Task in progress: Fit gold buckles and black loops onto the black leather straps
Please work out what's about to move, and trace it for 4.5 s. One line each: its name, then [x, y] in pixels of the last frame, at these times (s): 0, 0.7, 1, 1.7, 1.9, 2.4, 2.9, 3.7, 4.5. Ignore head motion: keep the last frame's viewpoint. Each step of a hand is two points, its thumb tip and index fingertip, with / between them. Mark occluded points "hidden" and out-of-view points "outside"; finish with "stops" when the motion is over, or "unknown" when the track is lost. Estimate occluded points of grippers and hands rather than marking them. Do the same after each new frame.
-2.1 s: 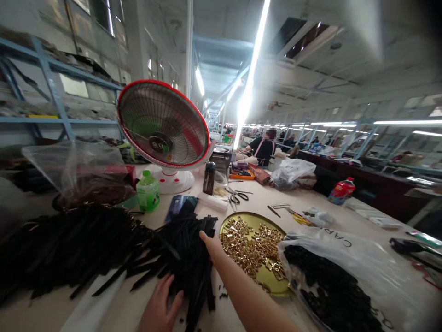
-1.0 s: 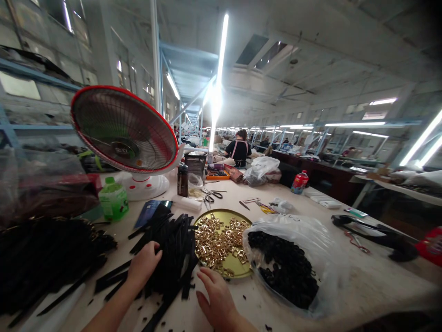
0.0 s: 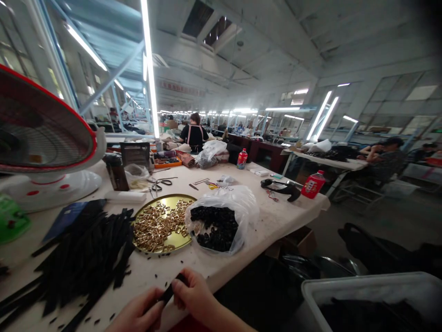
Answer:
black leather strap: [172, 290] [161, 275] [160, 270] [161, 258] [163, 261] [168, 269] [163, 264] [152, 251] [152, 259]
small black loop: hidden hidden [207, 223] [174, 247] [173, 252] [169, 266] hidden hidden hidden
left hand: [166, 303]/[166, 312] [169, 262]/[175, 257] [170, 253]/[175, 253] [162, 258]/[166, 268] [164, 261]/[163, 275] [166, 268]/[166, 283] [158, 264]/[161, 254] [160, 248]/[161, 254] [162, 255]/[164, 264]
right hand: [174, 275]/[176, 285] [212, 228]/[210, 229] [205, 224]/[204, 225] [175, 244]/[177, 244] [174, 248]/[178, 251] [167, 268]/[170, 265] [158, 266]/[161, 263] [162, 245]/[164, 254] [165, 252]/[165, 260]

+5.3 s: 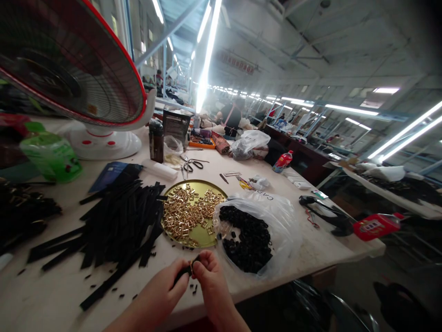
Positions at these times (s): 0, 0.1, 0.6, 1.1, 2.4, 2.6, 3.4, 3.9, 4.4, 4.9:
black leather strap: [182, 273] [182, 273] [184, 273] [191, 272] [188, 278] [189, 279] [191, 283] [190, 280] [196, 272] [193, 261]
gold buckle: [191, 267] [189, 267] [189, 275] [188, 276] [185, 284] [185, 285] [187, 290] [186, 283] [188, 269] hidden
left hand: [190, 272]/[191, 280] [191, 273]/[192, 279] [190, 276]/[185, 290] [191, 278]/[185, 292] [186, 280]/[181, 298] [185, 280]/[181, 299] [186, 284]/[182, 305] [190, 285]/[184, 302] [196, 272]/[193, 271] [199, 261]/[193, 269]
right hand: [195, 264]/[199, 257] [194, 265]/[198, 257] [194, 264]/[193, 277] [192, 269]/[196, 279] [191, 278]/[189, 284] [186, 279]/[188, 285] [190, 287]/[188, 289] [192, 287]/[192, 290] [194, 281]/[191, 284] [234, 240]/[233, 240]

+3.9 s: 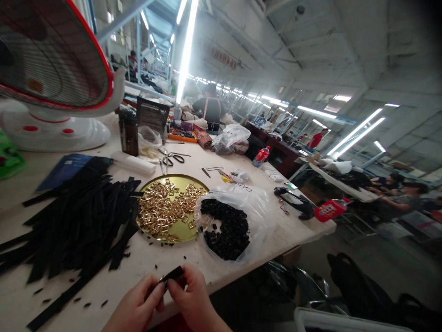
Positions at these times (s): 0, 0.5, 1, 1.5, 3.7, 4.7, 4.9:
black leather strap: [168, 278] [174, 269] [171, 258] [167, 257] [160, 266] [158, 286] [158, 291]
gold buckle: [164, 281] [165, 267] hidden hidden hidden [169, 279] [170, 282]
small black loop: hidden hidden [214, 226] [181, 248] hidden hidden hidden
left hand: [168, 282]/[161, 301] [174, 269]/[171, 269] [178, 257]/[172, 266] [178, 253]/[177, 261] [160, 265]/[154, 266] [167, 284]/[166, 285] [167, 288]/[166, 292]
right hand: [170, 285]/[170, 288] [171, 278]/[169, 282] [215, 233]/[214, 232] [187, 250]/[186, 243] [166, 264]/[167, 265] [170, 284]/[170, 285] [173, 282]/[178, 289]

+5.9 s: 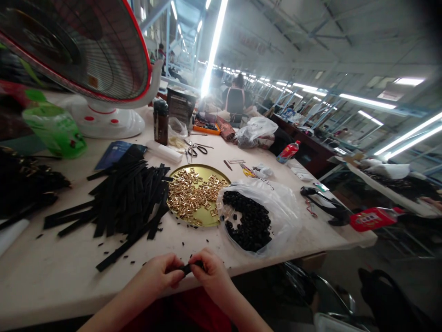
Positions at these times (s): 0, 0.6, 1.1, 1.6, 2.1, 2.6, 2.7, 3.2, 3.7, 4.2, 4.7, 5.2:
black leather strap: [184, 269] [183, 270] [190, 272] [190, 278] [190, 279] [188, 267] [188, 250] [176, 270] [184, 247] [181, 251] [186, 273] [184, 278]
small black loop: hidden hidden hidden hidden hidden hidden [197, 254] [192, 266] [196, 254] [195, 253] hidden hidden
left hand: [181, 274]/[182, 278] [188, 274]/[185, 283] [191, 276]/[189, 291] [189, 280]/[186, 294] [190, 283]/[185, 303] [185, 267]/[186, 267] [184, 259]/[185, 257] [198, 260]/[191, 268] [200, 255]/[201, 255] [195, 268]/[194, 267] [183, 277]/[182, 287] [183, 280]/[184, 289]
right hand: [194, 268]/[190, 267] [197, 267]/[195, 268] [196, 265]/[198, 266] [198, 279]/[194, 277] [197, 282]/[192, 276] [196, 267]/[197, 265] [201, 256]/[202, 255] [197, 266]/[199, 264] [203, 253]/[200, 253] [204, 252]/[201, 247] [196, 276]/[188, 258] [199, 277]/[191, 261]

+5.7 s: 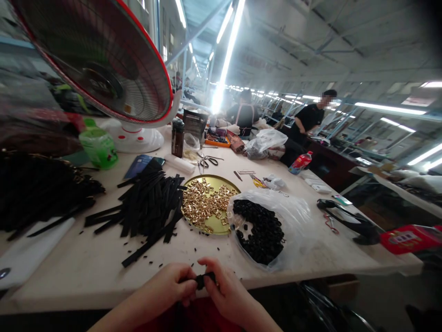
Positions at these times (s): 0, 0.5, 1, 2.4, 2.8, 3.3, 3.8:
black leather strap: [198, 280] [190, 276] [189, 268] [186, 248] stops
black leather strap: hidden hidden hidden [185, 234] [202, 255] [207, 264] [204, 282]
gold buckle: hidden [211, 271] [204, 265] [205, 253] stops
left hand: [193, 287]/[196, 295] [186, 280]/[189, 287] [190, 273]/[191, 280] [188, 225]/[185, 224] [190, 253]/[190, 253] [195, 264]/[193, 264] [207, 270]/[202, 271]
right hand: [209, 280]/[199, 264] [204, 273]/[202, 271] [199, 268]/[199, 271] [206, 265]/[204, 249] [240, 260]/[236, 265] [242, 261]/[244, 271] unknown

